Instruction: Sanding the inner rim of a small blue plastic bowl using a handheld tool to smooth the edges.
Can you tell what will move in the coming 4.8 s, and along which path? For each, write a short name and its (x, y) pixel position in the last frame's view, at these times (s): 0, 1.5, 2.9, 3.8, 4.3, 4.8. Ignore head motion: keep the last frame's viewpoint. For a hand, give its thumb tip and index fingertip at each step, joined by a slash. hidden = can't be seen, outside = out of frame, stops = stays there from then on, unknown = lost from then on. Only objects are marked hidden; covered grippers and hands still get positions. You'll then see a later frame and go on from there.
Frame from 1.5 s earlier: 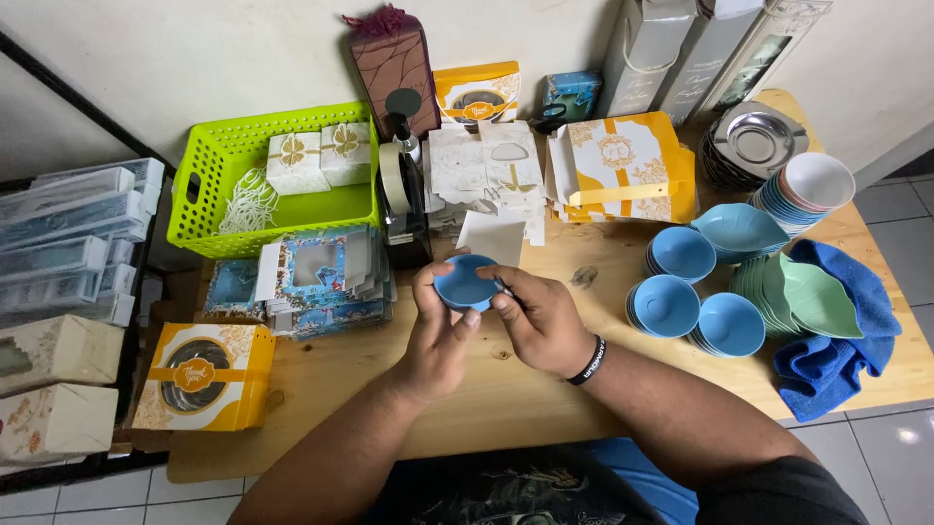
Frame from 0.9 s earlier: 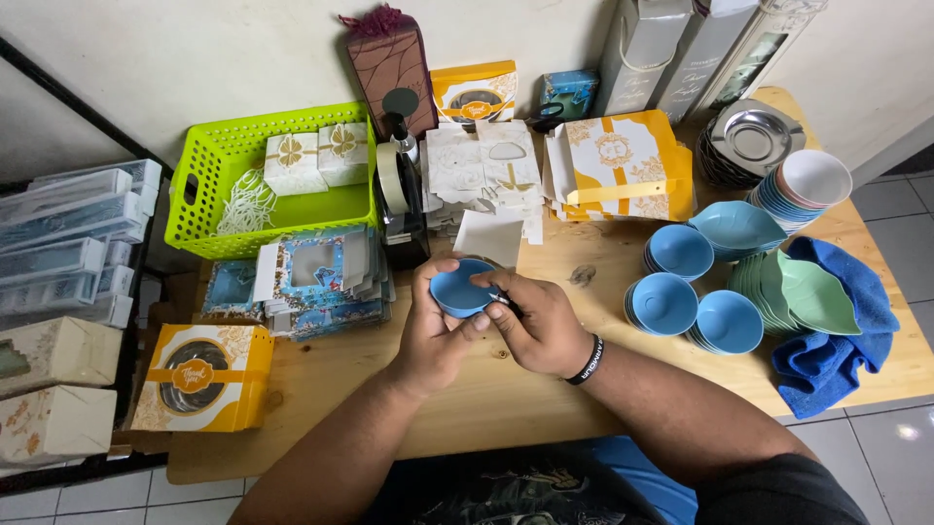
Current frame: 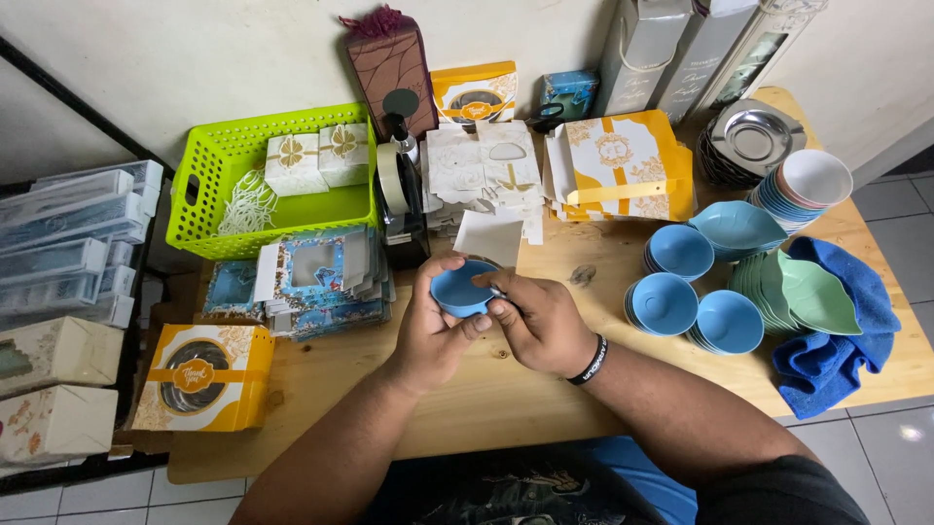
small black-handled blade tool: (505, 298) (495, 297) (508, 296) (510, 293) (507, 316) (507, 297)
left hand: (485, 318)/(457, 266) (486, 309)/(449, 246) (475, 310)/(454, 263) (463, 323)/(457, 254) (464, 333)/(453, 254) (466, 333)/(463, 254)
right hand: (494, 294)/(479, 284) (491, 294)/(473, 286) (488, 299)/(480, 282) (503, 294)/(484, 284) (494, 324)/(475, 297) (506, 300)/(483, 291)

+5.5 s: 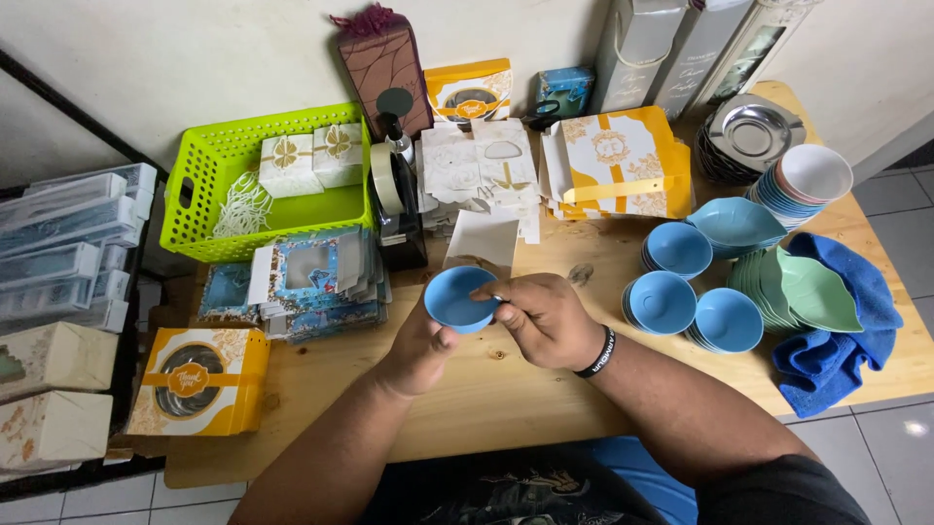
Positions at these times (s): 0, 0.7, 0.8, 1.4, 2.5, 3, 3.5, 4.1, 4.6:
left hand: (452, 338)/(464, 260) (421, 300)/(465, 262) (429, 300)/(466, 257) (449, 324)/(474, 260) (400, 282)/(472, 273) (476, 328)/(433, 257) (477, 332)/(448, 253) (469, 310)/(464, 316) (452, 303)/(463, 314)
right hand: (501, 302)/(478, 298) (496, 316)/(474, 299) (497, 309)/(480, 291) (491, 313)/(476, 285) (496, 299)/(485, 259) (478, 313)/(468, 287) (479, 314)/(487, 312) (465, 338)/(474, 251) (464, 330)/(464, 263)

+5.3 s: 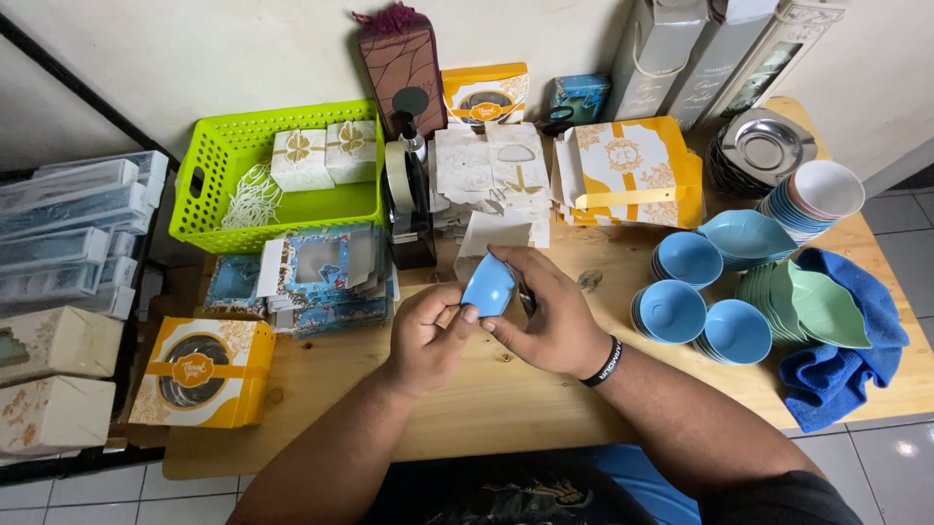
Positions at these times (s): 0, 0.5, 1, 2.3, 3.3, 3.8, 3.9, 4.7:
small blue plastic bowl: (489, 287) (484, 289) (473, 288) (480, 280) (478, 288) (498, 296) (496, 298) (481, 309)
small black-handled blade tool: (527, 299) (525, 311) (520, 317) (528, 304) (525, 315) (536, 305) (536, 306) (526, 300)
left hand: (474, 308)/(480, 309) (478, 305)/(480, 308) (473, 302)/(476, 307) (481, 300)/(480, 291) (467, 301)/(478, 304) (489, 335)/(479, 256) (491, 334)/(485, 255) (470, 341)/(482, 263)
right hand: (482, 319)/(494, 249) (488, 315)/(480, 253) (481, 318)/(471, 267) (495, 306)/(491, 251) (480, 322)/(475, 272) (495, 329)/(496, 253) (494, 330)/(494, 254) (516, 303)/(498, 261)

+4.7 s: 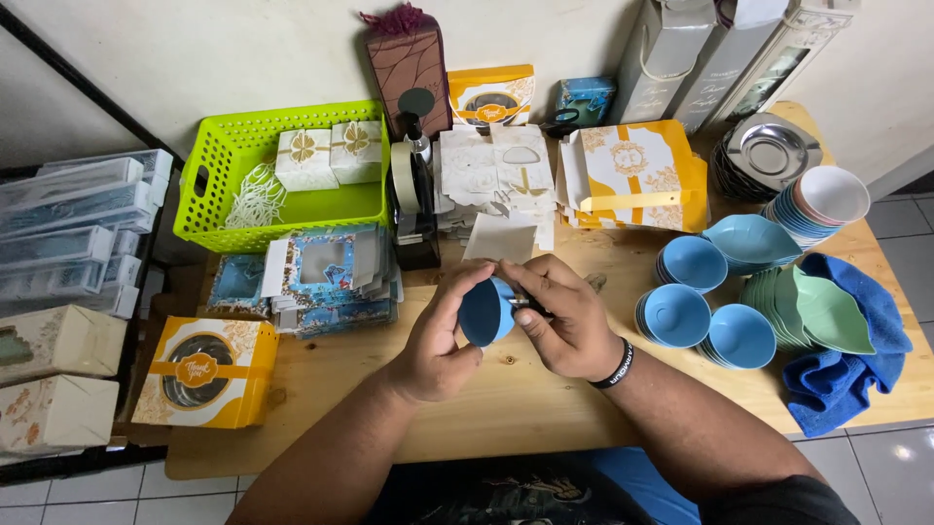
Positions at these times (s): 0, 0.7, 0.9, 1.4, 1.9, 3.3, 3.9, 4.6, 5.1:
left hand: (475, 344)/(488, 266) (494, 351)/(482, 264) (498, 353)/(487, 264) (498, 352)/(489, 265) (500, 354)/(493, 267) (488, 371)/(487, 268) (483, 374)/(486, 275) (489, 351)/(492, 273) (492, 337)/(488, 267)
right hand: (522, 306)/(504, 265) (514, 311)/(497, 277) (510, 320)/(499, 283) (508, 310)/(499, 283) (511, 311)/(505, 298) (506, 307)/(511, 296) (503, 322)/(507, 305) (500, 315)/(506, 299) (499, 308)/(507, 302)

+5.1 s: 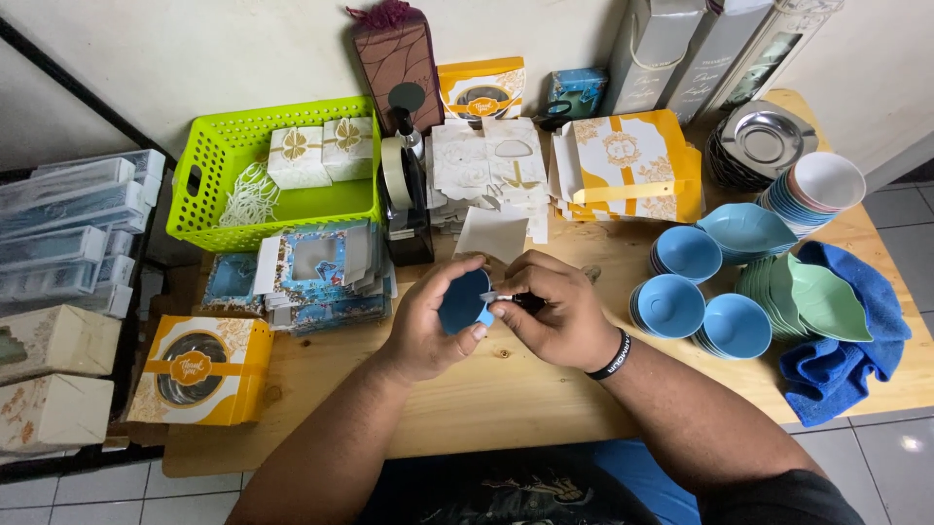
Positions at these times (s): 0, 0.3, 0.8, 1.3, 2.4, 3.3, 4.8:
small blue plastic bowl: (466, 302) (464, 301) (474, 308) (475, 299) (472, 305) (489, 304) (472, 290)
small black-handled blade tool: (514, 298) (513, 299) (518, 298) (526, 275) (520, 298) (531, 290) (520, 295)
left hand: (484, 330)/(480, 260) (486, 329)/(479, 260) (493, 347)/(478, 264) (483, 339)/(472, 260) (466, 337)/(478, 255) (502, 346)/(492, 263) (494, 324)/(470, 250)
right hand: (490, 300)/(498, 294) (489, 301)/(500, 295) (494, 306)/(499, 286) (528, 274)/(497, 258) (499, 301)/(496, 287) (515, 290)/(495, 261) (504, 296)/(476, 258)

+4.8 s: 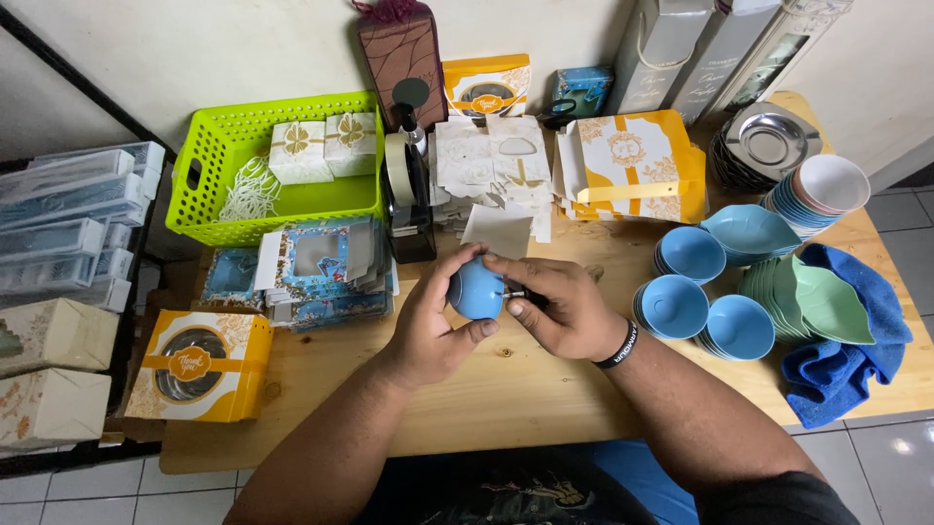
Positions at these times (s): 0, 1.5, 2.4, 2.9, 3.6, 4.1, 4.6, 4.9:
small black-handled blade tool: (525, 295) (526, 292) (518, 291) (529, 298) (521, 285) (528, 290) (548, 275) (542, 276)
right hand: (509, 295)/(481, 257) (514, 289)/(478, 261) (518, 296)/(487, 270) (513, 300)/(484, 260) (516, 280)/(481, 254) (508, 291)/(490, 255) (526, 268)/(522, 283) (529, 273)/(504, 260)

